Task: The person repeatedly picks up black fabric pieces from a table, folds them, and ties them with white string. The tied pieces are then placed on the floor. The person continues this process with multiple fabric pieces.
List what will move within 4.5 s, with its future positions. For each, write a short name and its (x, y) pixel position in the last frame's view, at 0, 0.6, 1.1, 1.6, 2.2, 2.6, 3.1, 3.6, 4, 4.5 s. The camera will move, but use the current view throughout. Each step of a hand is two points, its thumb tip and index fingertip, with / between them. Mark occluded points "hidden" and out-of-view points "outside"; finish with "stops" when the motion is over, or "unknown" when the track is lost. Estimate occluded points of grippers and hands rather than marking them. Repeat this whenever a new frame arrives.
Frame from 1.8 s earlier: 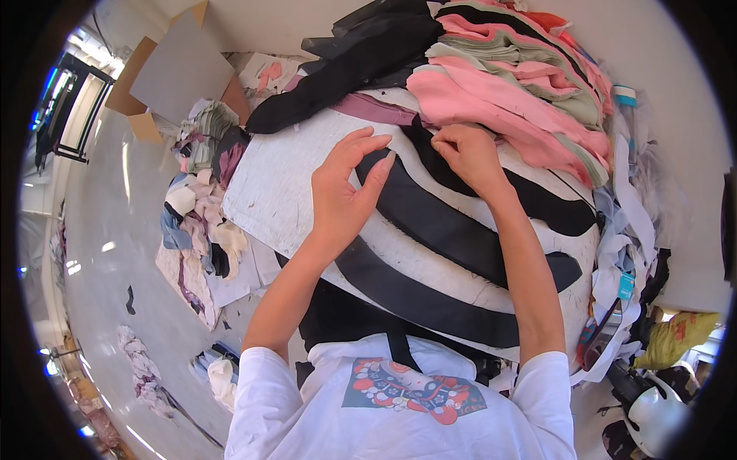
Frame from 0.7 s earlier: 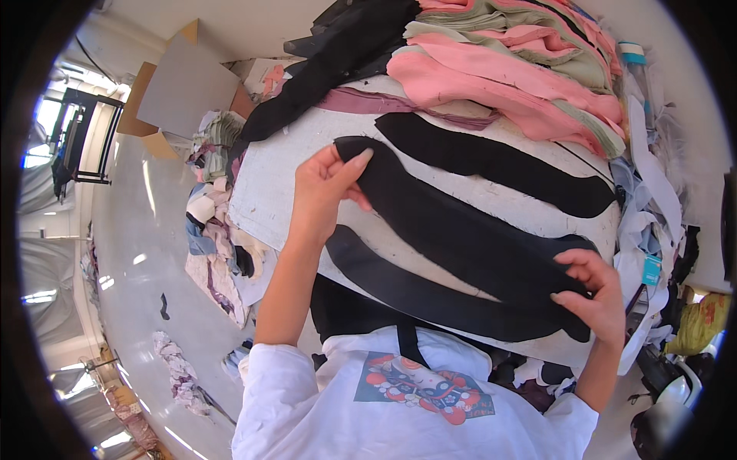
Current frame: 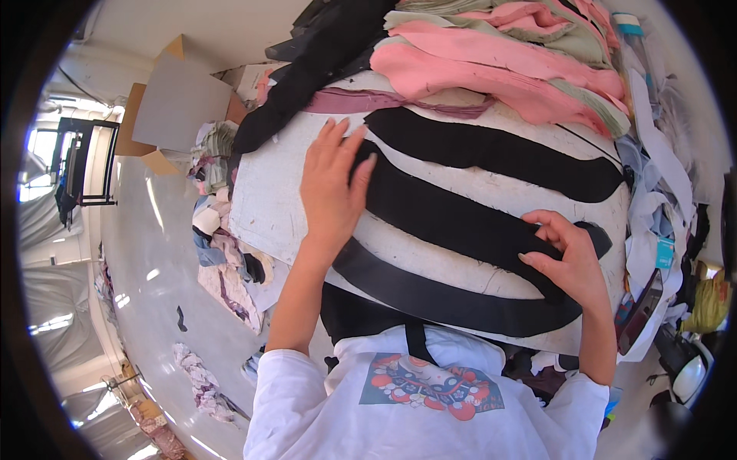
curved black fabric strip: (455, 221) (463, 233) (463, 233) (464, 233) (457, 209) stops
sheer dark gray interfacing strip: (443, 305) (443, 305) (443, 305) (443, 305) (443, 305) (443, 305) (443, 305) (419, 277) (415, 266) (476, 267)
left hand: (367, 159)/(359, 132) (459, 221)/(463, 176) (462, 226)/(462, 173) (461, 226)/(463, 173) (402, 205)/(393, 156) (332, 241)/(324, 223) (342, 241)/(322, 208) (339, 238)/(322, 207) (362, 242)/(361, 234) (371, 195)/(378, 188)
right hand: (528, 259)/(529, 221) (557, 260)/(558, 221) (580, 248)/(593, 213) (592, 246)/(608, 220) (533, 245)/(533, 244) (377, 260)/(377, 256) (374, 258)/(375, 250) (390, 240)/(385, 238) (394, 269)/(382, 232) (583, 325)/(590, 267)

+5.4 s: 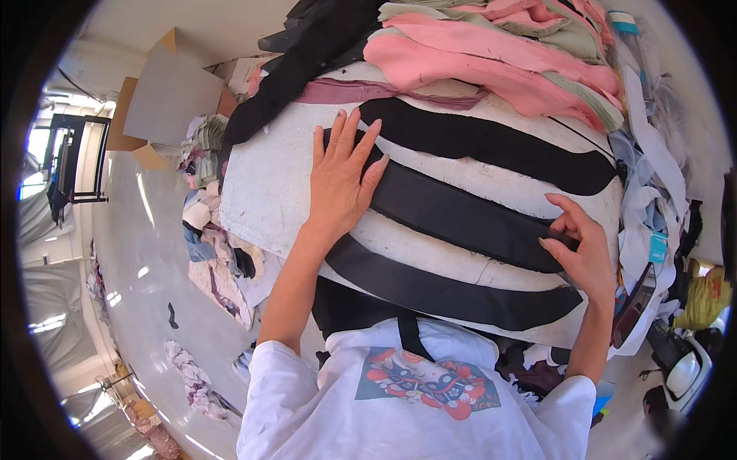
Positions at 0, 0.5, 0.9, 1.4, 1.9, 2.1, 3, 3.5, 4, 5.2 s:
sheer dark gray interfacing strip: (447, 214) (457, 222) (465, 227) (462, 224) (447, 205) (447, 205) (447, 205) (447, 205) (447, 205) hidden
curved black fabric strip: (491, 141) (491, 141) (491, 141) (491, 141) (491, 141) (491, 141) (503, 141) (512, 144) (519, 151) (439, 211)
left hand: (379, 158)/(376, 123) (442, 203)/(447, 156) unknown
right hand: (546, 247)/(548, 200) (558, 245)/(566, 200) (577, 248)/(592, 211) (590, 234)/(608, 212) (573, 223)/(575, 222) (434, 263)/(437, 259) (409, 119)/(414, 115) (408, 113)/(409, 111) (419, 102)/(414, 96) (530, 270)/(529, 231)

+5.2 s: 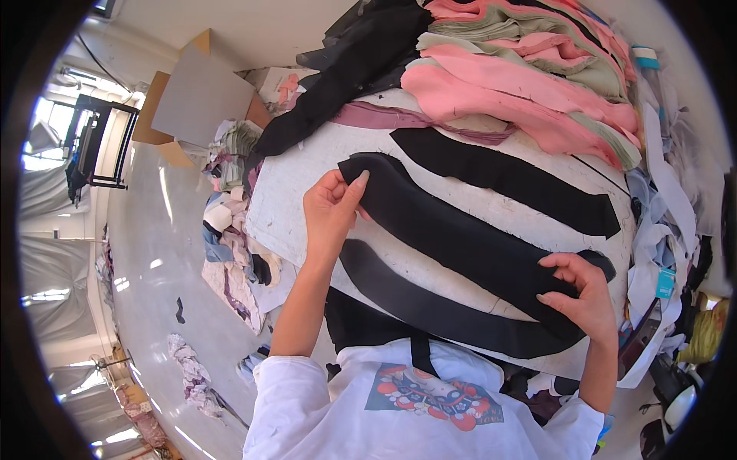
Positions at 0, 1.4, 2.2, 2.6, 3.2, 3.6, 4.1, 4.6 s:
curved black fabric strip: (461, 240) (476, 253) (487, 260) (483, 257) (478, 255) (466, 231) stops
sheer dark gray interfacing strip: (443, 316) (443, 316) (443, 316) (443, 316) (443, 316) (443, 316) (425, 305) (436, 287)
left hand: (365, 179)/(364, 180) (451, 225)/(459, 186) (520, 274)/(537, 232) (520, 276)/(537, 233) (521, 285)/(538, 235) (381, 223)/(382, 195) (357, 251)/(355, 226) (353, 258)/(347, 235)
right hand: (542, 301)/(544, 264) (551, 282)/(557, 241) (595, 294)/(606, 256) (599, 266)/(617, 238) (581, 256)/(584, 258) (510, 282)/(513, 278) (402, 279)/(399, 274) (419, 265)/(413, 258)

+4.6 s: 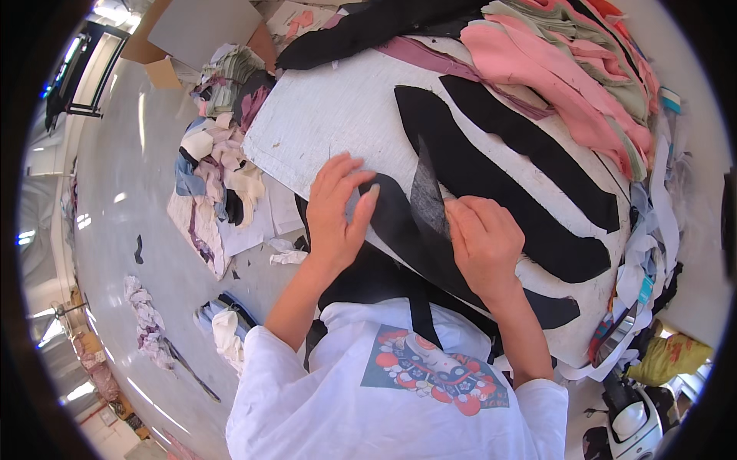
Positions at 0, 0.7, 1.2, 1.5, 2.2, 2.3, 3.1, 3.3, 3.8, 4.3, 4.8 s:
sheer dark gray interfacing strip: (451, 244) (478, 238) (470, 195) (479, 203) (483, 217) (482, 217) (485, 216) (477, 212) (482, 204) stops
curved black fabric strip: (540, 146) (540, 146) (540, 146) (540, 146) (540, 146) (540, 146) (540, 146) (540, 146) (546, 160) (556, 164) (531, 142)
left hand: (374, 197)/(373, 170) (410, 150)/(411, 153) (399, 103)/(389, 107) (427, 115)/(427, 89) (482, 194)/(496, 148) (481, 197)/(495, 148) (481, 205)/(495, 145) (484, 205)/(495, 144) (449, 170)/(458, 134) (463, 90)/(460, 92) (496, 59)/(507, 71)
right hand: (450, 216)/(449, 207) (562, 320)/(573, 274) (552, 264)/(562, 225) (552, 259)/(563, 220) (569, 263)/(584, 228) (577, 267)/(594, 234) (594, 257)/(606, 248) (578, 244)/(581, 243) (486, 118)/(495, 114) (504, 94)/(504, 90) (584, 193)/(587, 161)

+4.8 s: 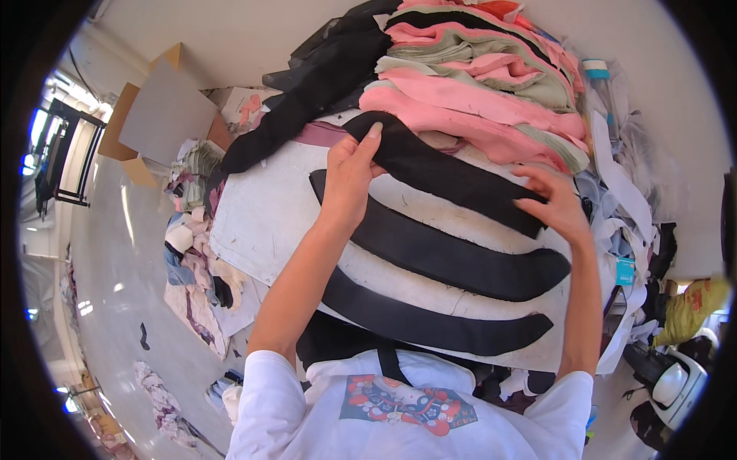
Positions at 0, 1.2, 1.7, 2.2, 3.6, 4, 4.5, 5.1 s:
curved black fabric strip: (451, 179) (425, 256) (434, 262) (436, 263) (427, 236) stops
sheer dark gray interfacing strip: (420, 325) (420, 325) (420, 325) (420, 325) (420, 325) (420, 325) (393, 312) (399, 305)
left hand: (376, 124)/(394, 128) (364, 204)/(361, 173) (418, 244)/(425, 204) (423, 251)/(421, 202) (317, 262)/(311, 237) (318, 260)/(312, 229) (315, 257)/(310, 226) (342, 246)/(343, 235)
right hand: (518, 208)/(512, 176) (502, 280)/(501, 245) (512, 276)/(514, 242) (540, 275)/(549, 241) (357, 285)/(355, 281) (353, 283)/(352, 277) (363, 276)/(360, 272) (394, 307)/(388, 253)

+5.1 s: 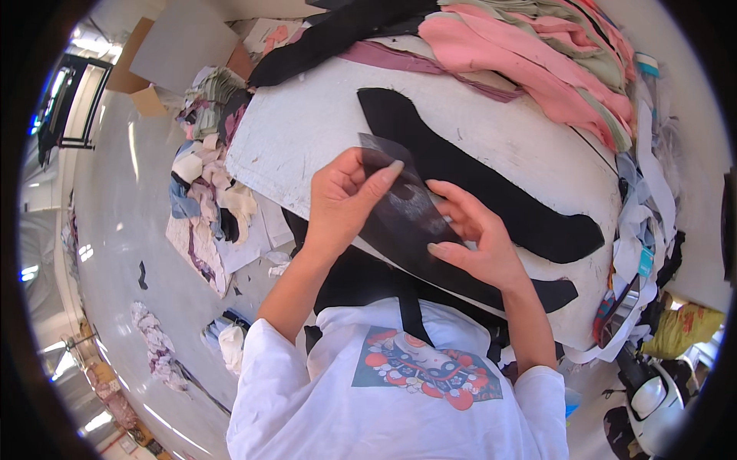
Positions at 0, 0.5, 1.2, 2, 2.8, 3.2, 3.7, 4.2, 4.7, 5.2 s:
sheer dark gray interfacing strip: (438, 247) (462, 217) (460, 195) (468, 212) (470, 210) (461, 209) (466, 192) stops
left hand: (393, 171)/(394, 159) (383, 121)/(383, 127) (384, 100)/(376, 74) (475, 190)/(488, 151) (475, 210)/(490, 154) (479, 214)/(492, 153) (347, 154)/(345, 129) (334, 188)/(333, 173) (327, 182)/(327, 164) (346, 137)/(355, 115)
right hand: (439, 248)/(439, 187) (563, 280)/(570, 235) (554, 237)/(560, 197) (570, 243)/(584, 209) (586, 227)/(611, 204) (559, 226)/(571, 229) (491, 216)/(495, 213) (381, 235)/(391, 225) (399, 240)/(406, 228) (545, 298)/(549, 298)

